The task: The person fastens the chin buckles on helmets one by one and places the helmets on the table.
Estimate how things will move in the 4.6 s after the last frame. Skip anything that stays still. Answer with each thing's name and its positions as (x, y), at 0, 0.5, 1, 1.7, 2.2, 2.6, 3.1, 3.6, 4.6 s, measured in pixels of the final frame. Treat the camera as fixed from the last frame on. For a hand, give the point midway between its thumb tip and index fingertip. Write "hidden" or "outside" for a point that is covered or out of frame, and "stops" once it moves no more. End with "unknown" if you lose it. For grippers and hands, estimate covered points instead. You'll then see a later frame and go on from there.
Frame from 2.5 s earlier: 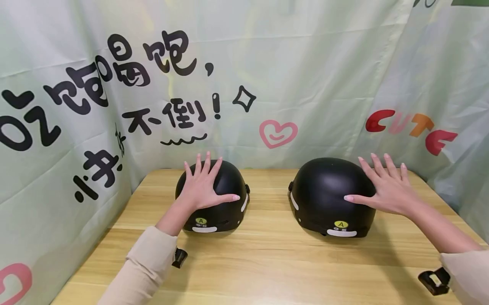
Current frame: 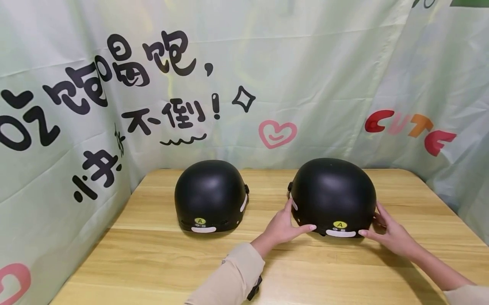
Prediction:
black helmet with chin strap: (332, 197) (333, 197) (333, 197) (331, 194) (330, 185) (328, 180) (327, 171) stops
left hand: (309, 211) (310, 211) (312, 213) (309, 209) (308, 203) (304, 196) (302, 186) (296, 175) (293, 173)
right hand: (372, 214) (372, 216) (374, 216) (376, 211) (374, 200) (372, 189) (370, 175) (370, 167) (371, 161)

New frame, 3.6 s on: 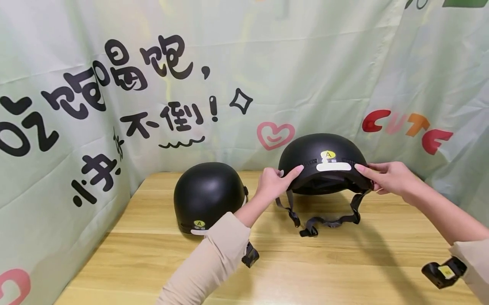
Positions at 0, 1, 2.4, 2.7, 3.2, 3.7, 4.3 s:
black helmet with chin strap: (324, 166) (322, 169) (322, 168) (322, 175) (321, 181) (320, 184) (315, 186)
left hand: (294, 176) (291, 174) (290, 161) (290, 161) (288, 162) (287, 162) (282, 168)
right hand: (367, 167) (368, 161) (368, 159) (370, 159) (367, 164) (361, 166) (354, 169)

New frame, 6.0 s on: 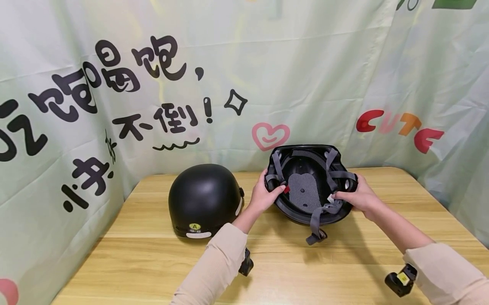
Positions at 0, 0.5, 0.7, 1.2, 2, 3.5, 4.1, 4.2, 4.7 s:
left hand: (279, 177) (277, 176) (276, 174) (284, 180) (297, 194) (298, 202) (298, 204) (298, 204) (300, 199)
right hand: (338, 189) (349, 188) (350, 185) (354, 174) (348, 164) (326, 161) (325, 162) (325, 162) (330, 161)

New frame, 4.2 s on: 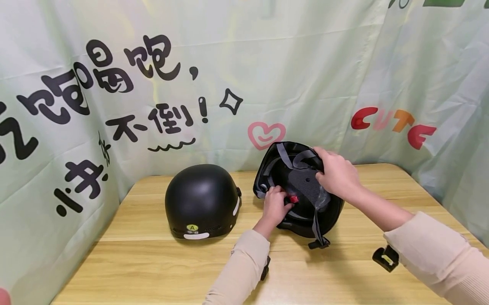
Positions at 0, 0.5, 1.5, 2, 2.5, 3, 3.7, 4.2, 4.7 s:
black helmet with chin strap: (300, 189) (301, 188) (307, 181) stops
left hand: (295, 202) (297, 197) (287, 178) (287, 171) (289, 166) stops
right hand: (322, 160) (326, 159) (345, 164) (352, 176) (349, 183) (351, 178) (331, 201) (318, 230) (317, 232)

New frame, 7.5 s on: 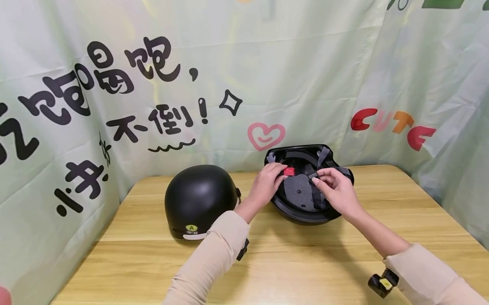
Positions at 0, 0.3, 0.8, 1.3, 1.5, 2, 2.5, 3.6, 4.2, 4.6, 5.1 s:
left hand: (292, 171) (293, 171) (293, 173) (294, 174) (294, 174) (293, 176) (293, 181) (291, 185) (292, 187) (294, 184) (292, 174)
right hand: (318, 179) (316, 176) (312, 175) (311, 174) (309, 174) (307, 177) (306, 181) (304, 184) (299, 186) (302, 185) (311, 176)

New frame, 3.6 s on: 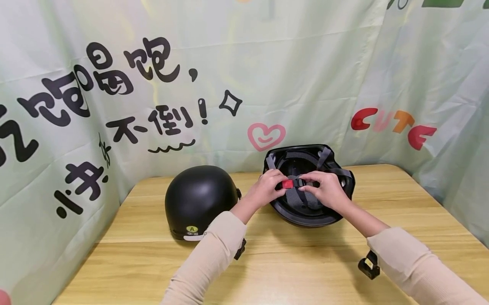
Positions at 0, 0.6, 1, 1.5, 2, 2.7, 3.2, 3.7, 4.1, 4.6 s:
black helmet with chin strap: (309, 185) (308, 185) (309, 184) (309, 184) (309, 184) (309, 184) (309, 187) (310, 194) (312, 198) (313, 198)
left hand: (291, 185) (293, 187) (295, 184) (293, 174) (278, 154) (273, 149) (277, 153) (280, 156) (282, 159) (284, 156)
right hand: (305, 184) (299, 187) (303, 185) (312, 176) (327, 148) (333, 147) (329, 154) (338, 151) (340, 154) (340, 155)

